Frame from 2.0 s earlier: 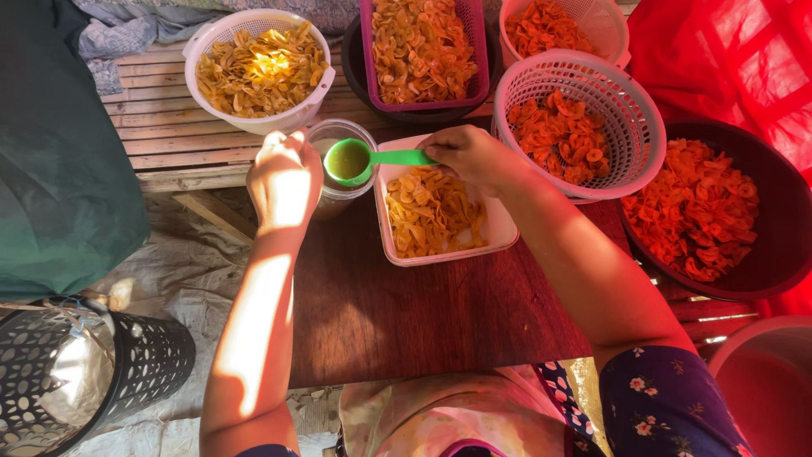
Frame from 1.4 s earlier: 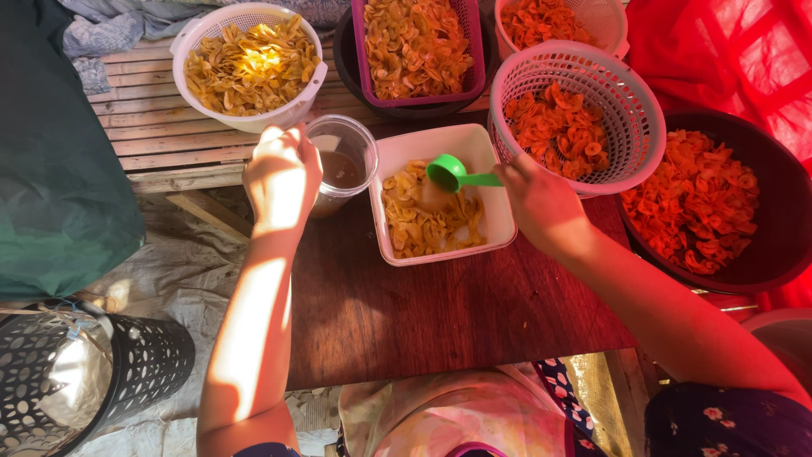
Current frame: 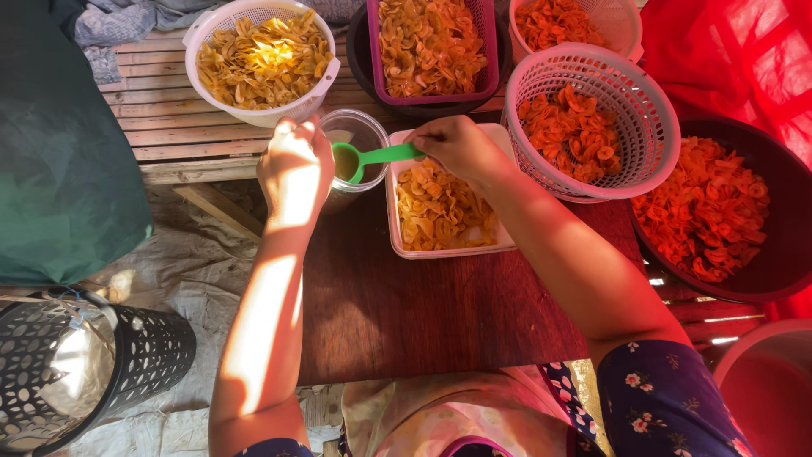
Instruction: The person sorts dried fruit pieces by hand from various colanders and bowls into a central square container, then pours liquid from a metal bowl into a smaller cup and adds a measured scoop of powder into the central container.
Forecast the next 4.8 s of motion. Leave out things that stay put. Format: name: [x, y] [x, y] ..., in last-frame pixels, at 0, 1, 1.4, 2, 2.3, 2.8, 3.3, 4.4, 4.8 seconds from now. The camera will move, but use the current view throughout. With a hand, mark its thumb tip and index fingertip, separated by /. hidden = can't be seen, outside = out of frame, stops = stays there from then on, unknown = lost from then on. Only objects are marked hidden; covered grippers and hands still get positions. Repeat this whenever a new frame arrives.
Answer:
green plastic measuring scoop: [362, 159] [482, 143] [356, 149] [354, 154] [377, 149] [465, 156] [429, 111] hidden hidden
clear plastic jar: [349, 157] [355, 159] [352, 160] [346, 155] [348, 162] [350, 158] [341, 157] [292, 147] [292, 147]
white square container of fruit chips: [453, 194] [453, 194] [453, 194] [453, 194] [453, 194] [453, 194] [453, 194] [439, 172] [429, 189]
left hand: [319, 129]/[319, 123] [325, 132]/[323, 119] [323, 133]/[319, 116] [318, 131]/[315, 118] [319, 131]/[316, 120] [319, 130]/[315, 121] [303, 126]/[305, 127] [370, 213]/[369, 190] [363, 214]/[367, 196]
right hand: [413, 141]/[405, 142] [539, 166]/[525, 143] [401, 146]/[380, 130] [397, 130]/[391, 131] [438, 124]/[430, 131] [522, 152]/[516, 141] [496, 122]/[489, 107] [511, 203]/[530, 163] [502, 215]/[505, 169]

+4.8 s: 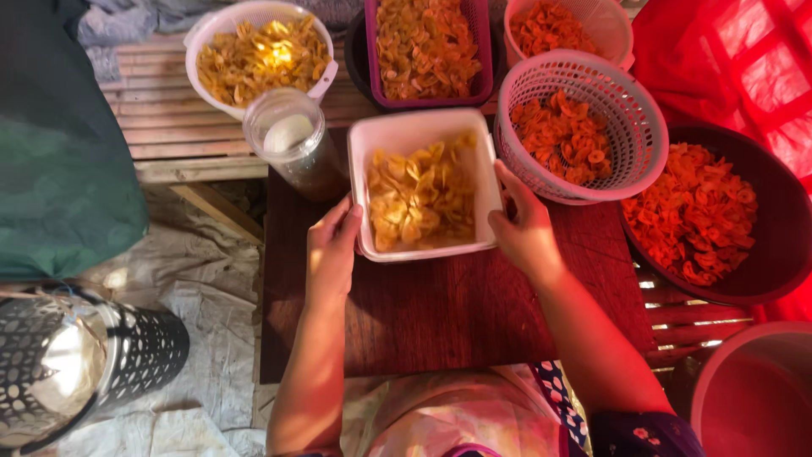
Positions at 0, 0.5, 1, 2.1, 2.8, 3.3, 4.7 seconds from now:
white square container of fruit chips: [425, 185] [428, 188] [423, 150] [421, 164] [431, 155] [429, 172] [427, 165]
left hand: [360, 210]/[365, 193] [361, 205]/[365, 191] [357, 173]/[362, 155] [359, 186]/[359, 171] [367, 185]/[366, 169] [364, 194]/[364, 179] [363, 194]/[363, 177]
right hand: [497, 212]/[501, 166] [501, 205]/[500, 160] [498, 168]/[500, 125] [494, 190]/[498, 141] [503, 192]/[506, 142] [501, 199]/[503, 154] [499, 198]/[500, 159]

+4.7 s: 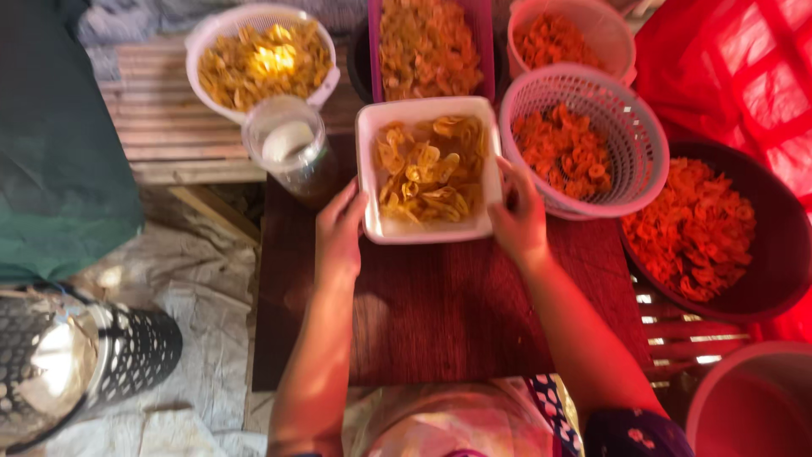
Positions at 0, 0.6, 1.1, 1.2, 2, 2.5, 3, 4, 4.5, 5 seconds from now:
right hand: [498, 204]/[500, 165] [502, 198]/[507, 156] [508, 198]/[514, 159] [504, 200]/[506, 163] [501, 201]/[506, 159] [505, 201]/[508, 159] [504, 202]/[507, 170] [505, 208]/[513, 182] [505, 207]/[513, 163] [503, 207]/[508, 164]

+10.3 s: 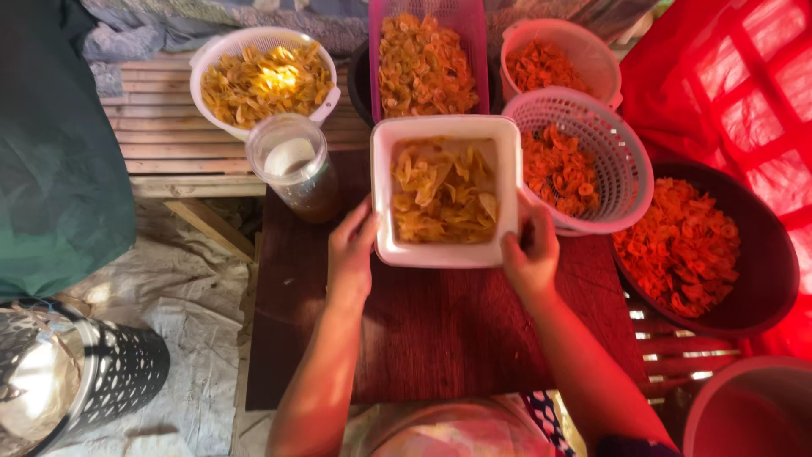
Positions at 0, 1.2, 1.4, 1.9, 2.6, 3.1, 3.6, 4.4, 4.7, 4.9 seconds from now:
white square container of fruit chips: [445, 190] [429, 188] [429, 187] [424, 186] [430, 183] [428, 188] [427, 185] [428, 197] [429, 188] [428, 198]
left hand: [378, 213]/[377, 194] [362, 217]/[360, 197] stops
right hand: [509, 227]/[511, 195] [495, 223]/[500, 181] [496, 222]/[502, 182] [496, 223]/[501, 188] [499, 221]/[506, 198] [499, 222]/[504, 182] [498, 222]/[502, 180] stops

